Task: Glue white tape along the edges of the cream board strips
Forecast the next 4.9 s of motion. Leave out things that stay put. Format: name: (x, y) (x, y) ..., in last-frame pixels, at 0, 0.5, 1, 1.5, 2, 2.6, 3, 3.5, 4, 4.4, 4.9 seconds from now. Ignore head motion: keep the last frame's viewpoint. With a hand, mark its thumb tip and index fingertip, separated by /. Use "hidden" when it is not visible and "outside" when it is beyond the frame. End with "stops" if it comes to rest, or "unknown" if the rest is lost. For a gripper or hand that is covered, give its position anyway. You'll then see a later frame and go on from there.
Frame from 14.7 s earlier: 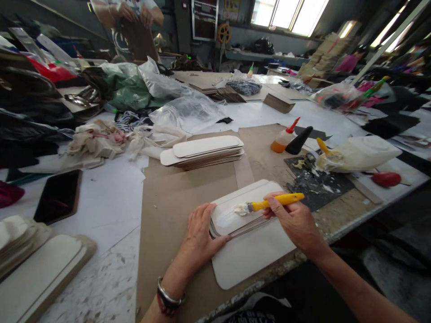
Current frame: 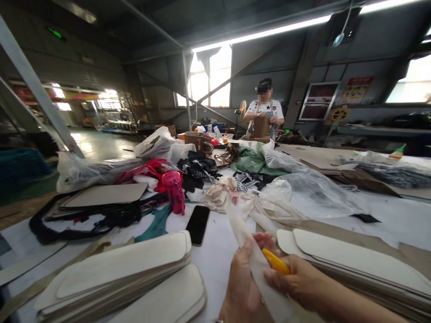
yellow-handled glue brush: (279, 265) (240, 192) (240, 186) (245, 207) (257, 260) (233, 180) (230, 177) (236, 164) (243, 197) (250, 235) (197, 195)
bunch of white tape strips: (256, 260) (232, 249) (234, 250) (242, 251) (237, 245) (233, 238) (230, 237) (227, 236) (239, 247) (240, 251) (229, 244)
left hand: (249, 238)/(258, 237) (235, 226)/(238, 235) (235, 229)/(237, 235) (231, 224)/(242, 228) (236, 231)/(236, 227) (240, 228)/(239, 241) unknown
right hand: (258, 270)/(278, 287) (235, 196)/(237, 200) (237, 190)/(239, 192) (241, 208)/(243, 212) (255, 262)/(253, 268) (231, 183)/(233, 185) (225, 183)/(228, 185) (231, 168)/(232, 169) (232, 200)/(237, 203) (242, 242)/(242, 242) (198, 200)/(200, 199)

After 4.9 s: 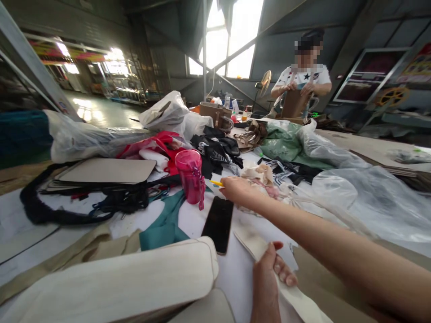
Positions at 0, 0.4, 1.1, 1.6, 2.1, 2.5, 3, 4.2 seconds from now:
yellow-handled glue brush: (220, 185) (240, 161) outside hidden hidden hidden hidden hidden
bunch of white tape strips: (269, 265) (270, 264) outside hidden hidden hidden hidden outside
single white tape strip: hidden (223, 167) outside hidden hidden hidden hidden hidden
left hand: (276, 240)/(280, 248) (272, 240)/(279, 244) outside unknown
right hand: (221, 193)/(222, 191) (230, 172)/(233, 175) unknown

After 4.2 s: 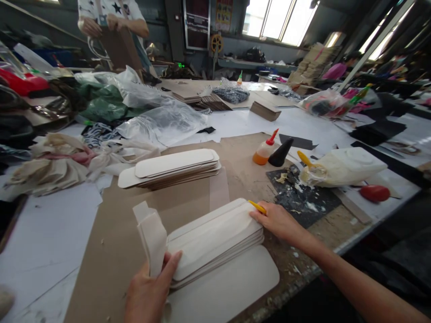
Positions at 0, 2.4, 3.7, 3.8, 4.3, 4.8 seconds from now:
yellow-handled glue brush: (261, 209) (269, 209) (265, 241) (268, 235) (271, 221) (267, 219)
bunch of white tape strips: (154, 240) (183, 316) (183, 316) (183, 316) (137, 300) (136, 307)
single white tape strip: (212, 237) (216, 236) (213, 237) (214, 237) (220, 229) (211, 240)
left hand: (180, 251)/(172, 263) (164, 297)/(176, 270) (161, 306)/(177, 276) (159, 310)/(177, 277) (145, 292)/(153, 269) (148, 310)/(143, 319)
right hand: (253, 211)/(259, 217) (263, 209)/(266, 213) (267, 235)/(250, 219) (271, 232)/(254, 216) (263, 222)/(258, 220) (261, 222)/(253, 220)

